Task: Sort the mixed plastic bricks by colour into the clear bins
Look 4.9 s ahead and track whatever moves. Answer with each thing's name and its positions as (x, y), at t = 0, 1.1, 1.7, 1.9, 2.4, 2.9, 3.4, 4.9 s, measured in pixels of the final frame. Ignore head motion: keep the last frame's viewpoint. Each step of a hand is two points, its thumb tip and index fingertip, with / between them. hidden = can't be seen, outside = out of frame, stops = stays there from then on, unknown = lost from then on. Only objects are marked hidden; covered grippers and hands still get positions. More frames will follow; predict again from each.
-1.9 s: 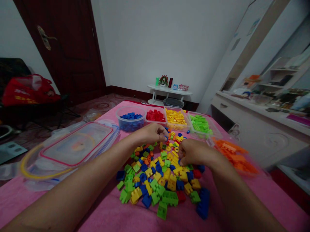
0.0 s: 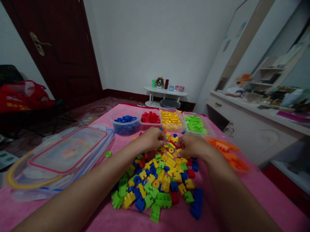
handful of yellow bricks: hidden (171, 148) (178, 132) (178, 134) (178, 134) (172, 135) (175, 131) (171, 135)
left hand: (164, 144)/(166, 144) (161, 148)/(167, 149) (163, 154)/(167, 154) (162, 153)/(166, 155) (165, 168)/(173, 162) (171, 140)/(168, 134) (169, 132)/(168, 129) (169, 137)/(176, 126)
right hand: (180, 155)/(180, 149) (172, 153)/(171, 149) (177, 125)/(177, 124) (175, 126)/(176, 124) (173, 127)/(175, 127) (170, 130)/(172, 131) (177, 125)/(176, 130) (176, 124)/(170, 123)

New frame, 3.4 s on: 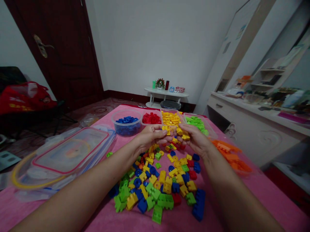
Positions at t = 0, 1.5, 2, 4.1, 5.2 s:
handful of yellow bricks: (176, 132) (173, 136) (172, 135) (184, 115) hidden
left hand: (171, 133)/(170, 130) (171, 138)/(177, 127) (172, 139)/(174, 136) (157, 121)/(162, 120) (149, 152)/(152, 147)
right hand: (178, 126)/(177, 131) (177, 125)/(171, 124) (177, 126)/(171, 125) (185, 106)/(184, 108) (159, 161)/(156, 156)

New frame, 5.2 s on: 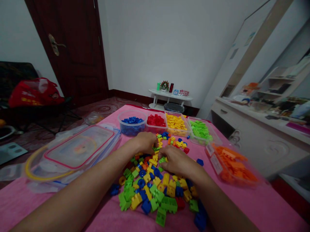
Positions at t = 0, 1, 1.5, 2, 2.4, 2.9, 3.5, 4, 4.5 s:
few small green bricks: hidden (174, 140) (211, 120) hidden hidden hidden hidden hidden hidden
left hand: (153, 154)/(156, 149) (177, 143)/(184, 135) (163, 131)/(167, 129) (164, 140)/(166, 134) (163, 144)/(167, 139) (161, 134)/(159, 140) (157, 138)/(162, 134) (157, 138)/(164, 136) (157, 139)/(164, 136)
right hand: (163, 164)/(160, 159) (177, 135)/(176, 141) (218, 116)/(207, 115) unknown

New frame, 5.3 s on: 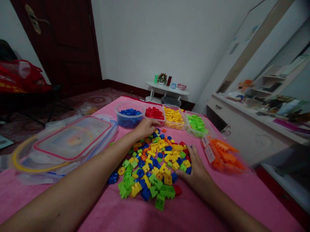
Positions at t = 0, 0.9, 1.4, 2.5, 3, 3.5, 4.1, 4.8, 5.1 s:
pile of mixed plastic bricks: (155, 165) (160, 153) (162, 154) (164, 161) stops
handful of small green bricks: hidden hidden hidden hidden hidden hidden (159, 120) (172, 128) (178, 132)
left hand: (154, 128)/(161, 125) (148, 101)/(155, 98) (149, 102)/(157, 100) (138, 140)/(140, 135) (149, 146)/(153, 145) unknown
right hand: (175, 168)/(188, 147) (113, 171)/(115, 157) (117, 161)/(114, 150) (155, 147)/(146, 139) (161, 152)/(155, 147) (164, 160)/(162, 154) (173, 123)/(165, 122) unknown

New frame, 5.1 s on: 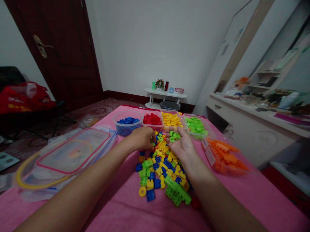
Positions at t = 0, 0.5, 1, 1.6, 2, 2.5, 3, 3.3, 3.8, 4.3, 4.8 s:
handful of green bricks: (177, 192) (177, 192) (177, 192) (177, 192) (177, 192) (172, 187) (171, 158) (165, 136) (163, 135) (155, 134) (160, 138)
left hand: (152, 146)/(155, 143) (165, 125)/(167, 123) (162, 127)/(165, 127) (161, 129)/(165, 128) (163, 132)/(167, 131) (160, 133)/(163, 134) (158, 133)/(159, 133) (164, 125)/(166, 130) (164, 124)/(168, 131) (164, 135)/(162, 132) (160, 140)/(163, 134)
right hand: (176, 126)/(172, 127) (180, 127)/(175, 127) (194, 113)/(194, 115) (193, 126)/(195, 126) (217, 132)/(219, 133) (175, 195)/(179, 184) (166, 156)/(175, 159) (168, 129)/(166, 135) (171, 130)/(170, 129) (179, 148)/(179, 148) (179, 135)/(178, 134)

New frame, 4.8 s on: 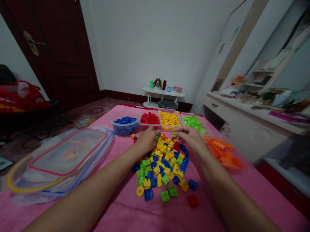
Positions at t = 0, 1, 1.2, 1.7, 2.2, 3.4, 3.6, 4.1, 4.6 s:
handful of green bricks: (157, 137) (157, 128) (156, 129) (162, 135) (165, 139) (188, 124) hidden hidden hidden
bunch of green bricks: hidden hidden hidden hidden hidden (153, 129) (156, 131) (157, 160) (164, 138)
left hand: (157, 139)/(161, 133) (155, 124)/(160, 122) (152, 118)/(160, 119) (162, 128)/(164, 123) (163, 128)/(168, 124) (153, 120)/(157, 120) (154, 117)/(160, 119) (158, 134)/(161, 132) (144, 164)/(149, 160)

